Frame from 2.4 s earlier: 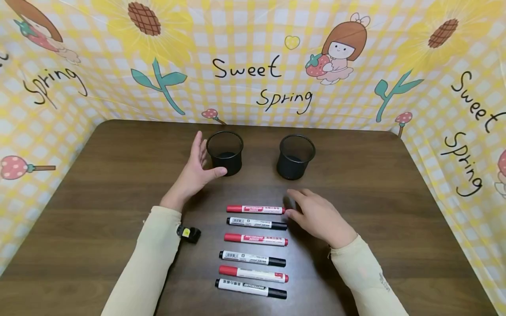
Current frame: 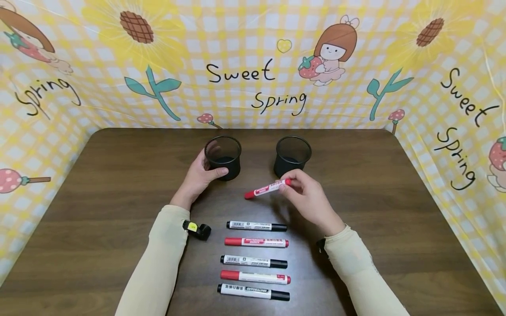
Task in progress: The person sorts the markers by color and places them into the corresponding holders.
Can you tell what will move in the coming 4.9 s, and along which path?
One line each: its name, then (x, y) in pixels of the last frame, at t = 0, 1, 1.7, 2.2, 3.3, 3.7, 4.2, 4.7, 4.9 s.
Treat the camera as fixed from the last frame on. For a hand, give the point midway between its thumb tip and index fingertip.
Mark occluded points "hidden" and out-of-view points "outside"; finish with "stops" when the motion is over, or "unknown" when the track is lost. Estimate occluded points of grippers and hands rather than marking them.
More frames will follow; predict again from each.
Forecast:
red and white marker: (267, 189) (262, 161) (238, 132) (223, 137) (218, 146) stops
right hand: (272, 185) (260, 148) (230, 118) (211, 124) (205, 135) (203, 134) (204, 133) (212, 129) (218, 133)

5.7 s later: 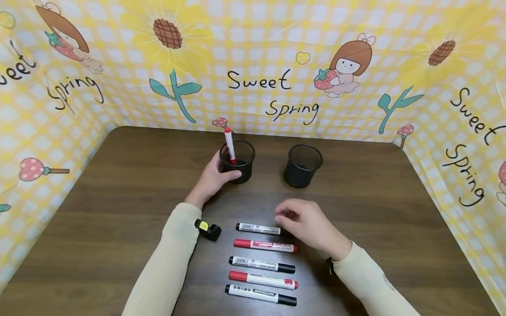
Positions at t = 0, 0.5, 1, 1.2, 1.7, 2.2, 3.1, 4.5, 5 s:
red and white marker: (265, 246) (266, 243) (267, 243) (267, 243) (265, 245) (265, 244) (261, 232) (280, 169) (264, 143)
right hand: (267, 217) (277, 247) (282, 249) (282, 249) (280, 249) (278, 246) (269, 233) (276, 160) (258, 132)

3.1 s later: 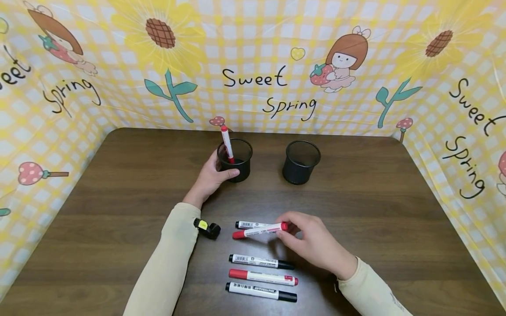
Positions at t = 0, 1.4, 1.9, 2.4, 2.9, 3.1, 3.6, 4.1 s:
red and white marker: (260, 230) (276, 167) (259, 141) (248, 132) (242, 134) (240, 137) (238, 141) (236, 145)
right hand: (267, 231) (271, 158) (253, 129) (240, 118) (231, 122) (229, 124) (227, 128) (225, 131)

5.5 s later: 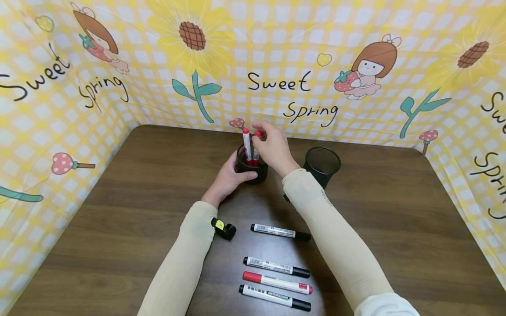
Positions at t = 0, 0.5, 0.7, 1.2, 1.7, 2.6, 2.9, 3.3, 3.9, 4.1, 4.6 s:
right hand: (244, 131) (244, 132) (243, 132) (242, 133) (242, 134) (248, 130) (263, 139) (286, 208) (292, 281) (294, 282) (295, 287)

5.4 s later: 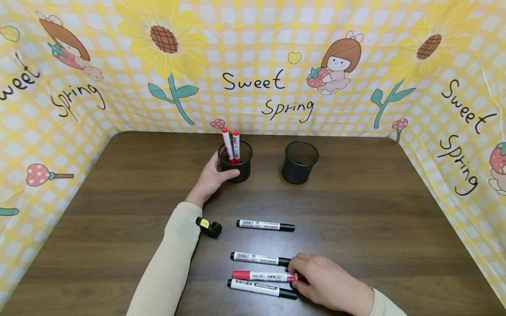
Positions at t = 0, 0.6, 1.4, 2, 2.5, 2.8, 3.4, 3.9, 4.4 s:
red and white marker: (266, 276) (265, 272) (268, 248) (273, 190) (259, 151) (253, 141) (250, 139) (248, 141) (245, 147)
right hand: (283, 277) (278, 270) (281, 243) (278, 182) (260, 142) (249, 130) (242, 122) (239, 131) (234, 138)

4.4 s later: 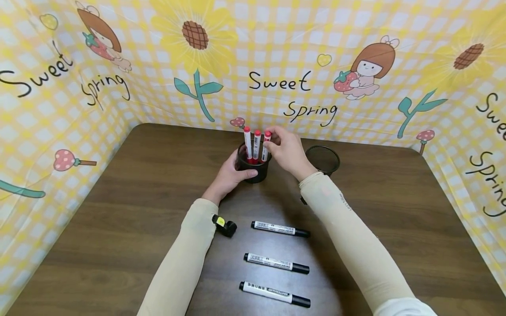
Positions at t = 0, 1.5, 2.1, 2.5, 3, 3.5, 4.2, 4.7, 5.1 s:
right hand: (256, 138) (253, 138) (253, 139) (256, 140) (254, 141) (253, 140) (257, 137) (297, 136) (317, 151)

